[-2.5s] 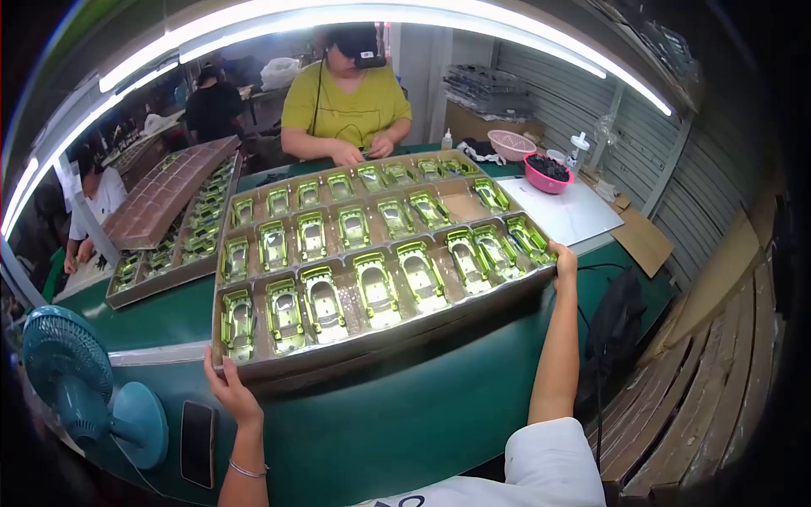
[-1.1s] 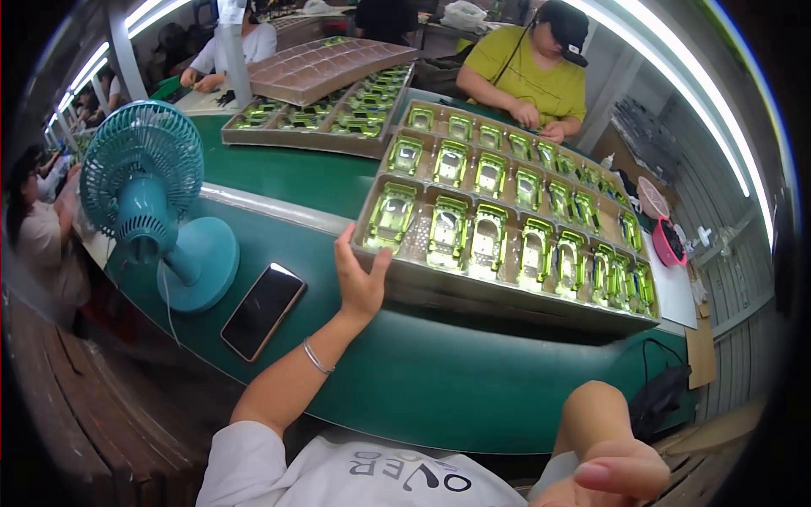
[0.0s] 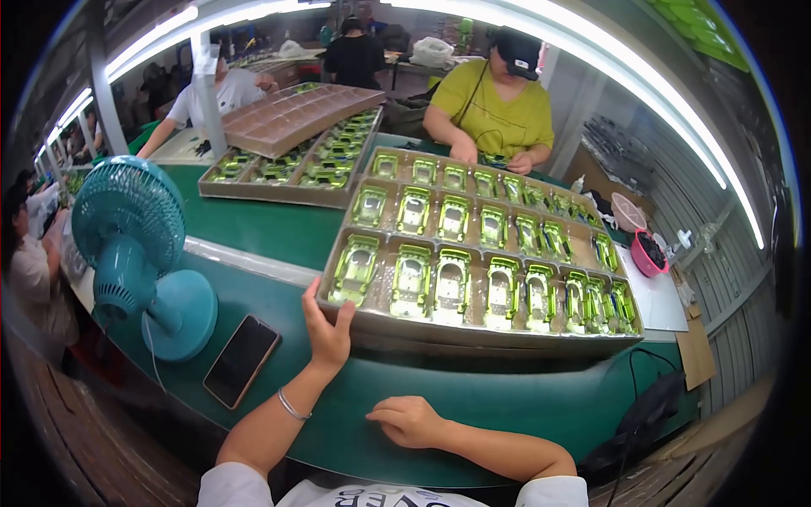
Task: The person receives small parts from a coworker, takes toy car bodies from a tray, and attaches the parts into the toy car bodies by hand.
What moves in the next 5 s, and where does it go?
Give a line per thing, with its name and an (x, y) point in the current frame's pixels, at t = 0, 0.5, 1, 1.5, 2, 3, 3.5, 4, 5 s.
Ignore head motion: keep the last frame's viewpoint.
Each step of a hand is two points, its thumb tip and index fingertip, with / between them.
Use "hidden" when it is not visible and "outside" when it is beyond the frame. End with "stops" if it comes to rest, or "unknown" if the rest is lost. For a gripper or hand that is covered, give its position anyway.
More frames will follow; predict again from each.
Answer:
left hand: (351, 302)/(320, 279) (340, 300)/(312, 276) (334, 297)/(309, 274) (336, 297)/(312, 274) (339, 320)/(309, 293) (344, 506)/(343, 504) (335, 445)/(332, 442) (366, 456)/(365, 453) (335, 484)/(337, 479)
right hand: (385, 422)/(372, 416) (382, 408)/(373, 402) (533, 308)/(534, 296) (583, 280)/(589, 257) (558, 299)/(563, 289) (552, 304)/(552, 297) (561, 302)/(561, 298) (560, 304)/(559, 299) (543, 287)/(554, 277)

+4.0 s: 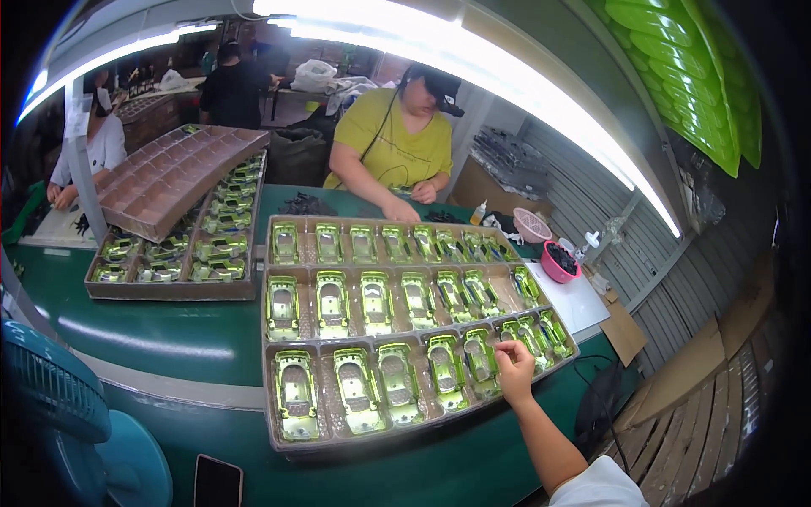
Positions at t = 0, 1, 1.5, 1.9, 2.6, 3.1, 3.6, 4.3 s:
left hand: outside outside outside (427, 495)/(417, 500) (448, 468)/(443, 468) (446, 464)/(441, 465) (448, 461)/(444, 463) (355, 455)/(354, 446)
right hand: (499, 351)/(497, 347) (480, 341)/(487, 327) (474, 217)/(458, 226) (463, 211)/(440, 221) (443, 216)/(425, 215) (438, 230)/(436, 237) (435, 250)/(428, 246) (356, 454)/(361, 452)

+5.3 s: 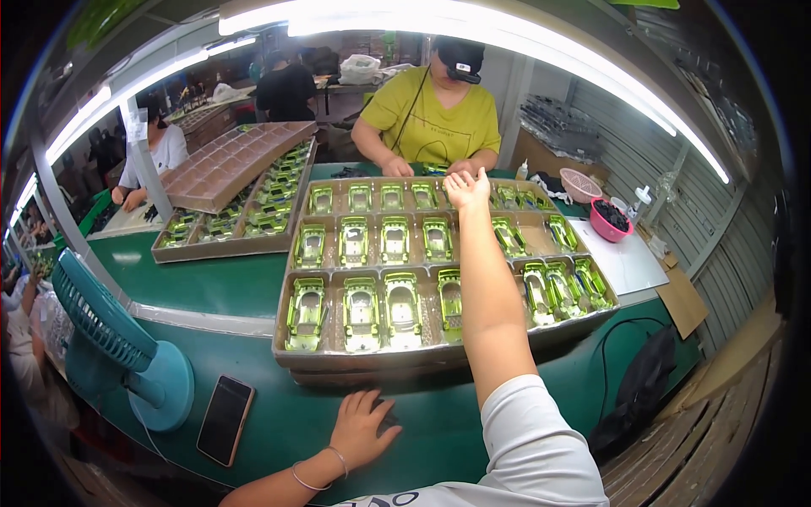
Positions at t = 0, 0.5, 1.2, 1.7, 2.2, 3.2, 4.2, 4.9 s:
bunch of small dark plastic clips: hidden hidden (456, 178) (464, 201) (433, 392) (428, 402) stops
left hand: (398, 430)/(390, 403) (398, 433)/(390, 406) (397, 432)/(389, 405) (395, 425)/(389, 403) (378, 421)/(378, 405) unknown
right hand: (483, 165)/(461, 172) (473, 168)/(451, 173) (459, 157)/(450, 153) (467, 180)/(457, 179) (427, 385)/(436, 385) (459, 232)/(454, 231) (466, 167)/(452, 170) (413, 395)/(408, 380)

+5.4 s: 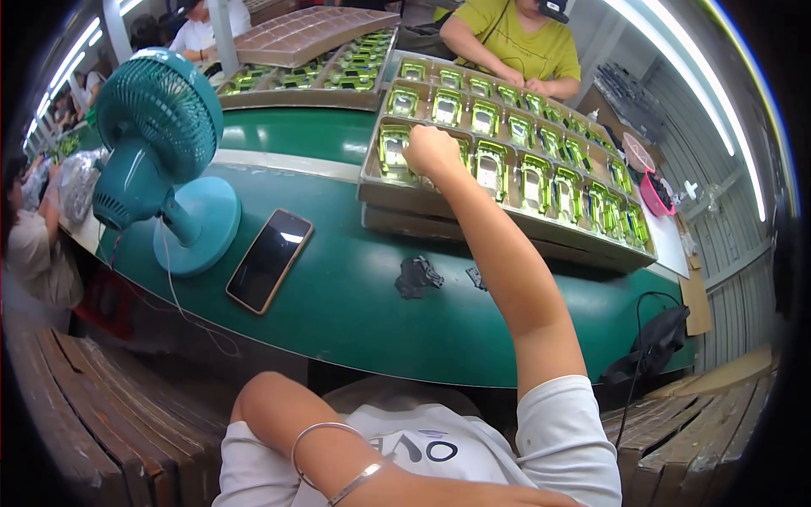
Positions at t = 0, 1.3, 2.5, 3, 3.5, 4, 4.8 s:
green toy car body: (395, 153) (457, 236) (402, 242) (439, 272) (445, 282) stops
black plastic insert: hidden hidden (477, 245) (486, 259) (488, 267) (476, 285) (446, 310)
left hand: outside (447, 316)/(431, 234) (354, 210)/(386, 201) (422, 283)/(425, 244) (432, 310)/(432, 264) (431, 320)/(434, 263) (431, 327)/(439, 273)
right hand: (409, 146)/(419, 144) (465, 254)/(453, 238) (476, 250)/(471, 247) (491, 264)/(486, 251) (495, 268)/(492, 265) (488, 283)/(481, 272) (465, 316)/(459, 299)

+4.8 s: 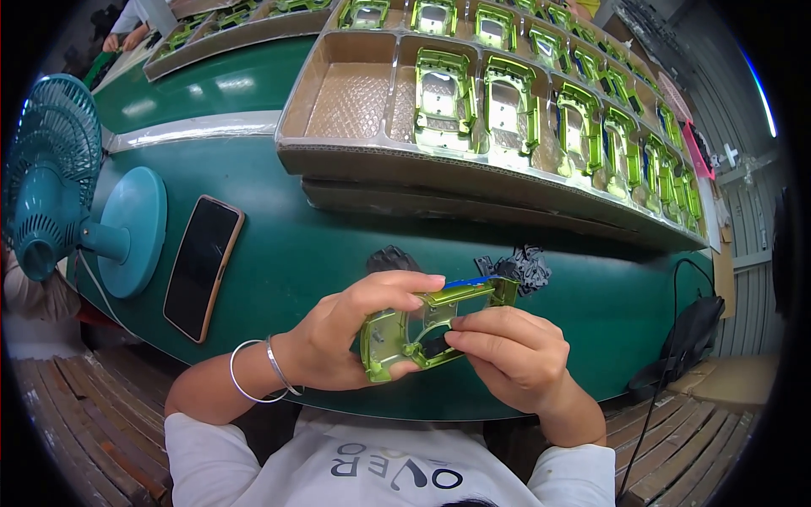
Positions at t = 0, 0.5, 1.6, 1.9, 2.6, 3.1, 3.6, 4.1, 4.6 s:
green toy car body: (431, 324) (431, 330) (424, 332) (431, 331) (438, 316) (443, 315) (433, 313) (442, 298) (457, 283)
black plastic insert: (437, 343) (433, 349) (427, 358) (428, 355) (428, 343) (431, 340) (433, 336) (435, 333) hidden
left hand: (414, 368)/(421, 305) (414, 369)/(424, 315) (417, 382)/(396, 326) (418, 375)/(404, 330) (416, 361)/(403, 336) (410, 353)/(426, 347) (409, 349)/(418, 348) (400, 337)/(414, 334) (413, 313)/(423, 276)
right hand: (467, 348)/(457, 333) (467, 351)/(456, 338) (452, 362)/(434, 345) (454, 368)/(438, 349) (451, 352)/(441, 332) (456, 373)/(447, 355) (456, 354)/(456, 346) (437, 333)/(428, 335) (457, 287)/(447, 285)

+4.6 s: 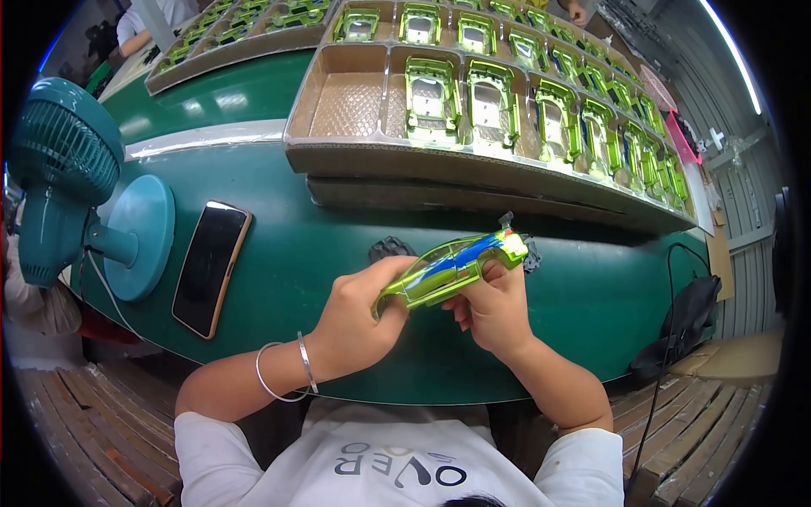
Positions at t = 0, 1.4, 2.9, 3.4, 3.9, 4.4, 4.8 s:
green toy car body: (452, 269) (441, 252) (473, 264) (451, 258) (382, 213) (382, 210) (435, 252)
black plastic insert: hidden (449, 309) (450, 256) (435, 259) (422, 261) (419, 268) hidden
left hand: (413, 299)/(420, 263) (407, 281)/(422, 267) (453, 271)/(467, 272) (431, 265)/(449, 255) (411, 235)/(430, 244) (416, 244)/(432, 271) (427, 247)/(441, 261)
right hand: (453, 273)/(443, 273) (436, 291)/(439, 317) (448, 288)/(438, 303) (447, 280)/(432, 306) (449, 276)/(435, 307) (456, 271)/(451, 301) (434, 271)/(424, 308)

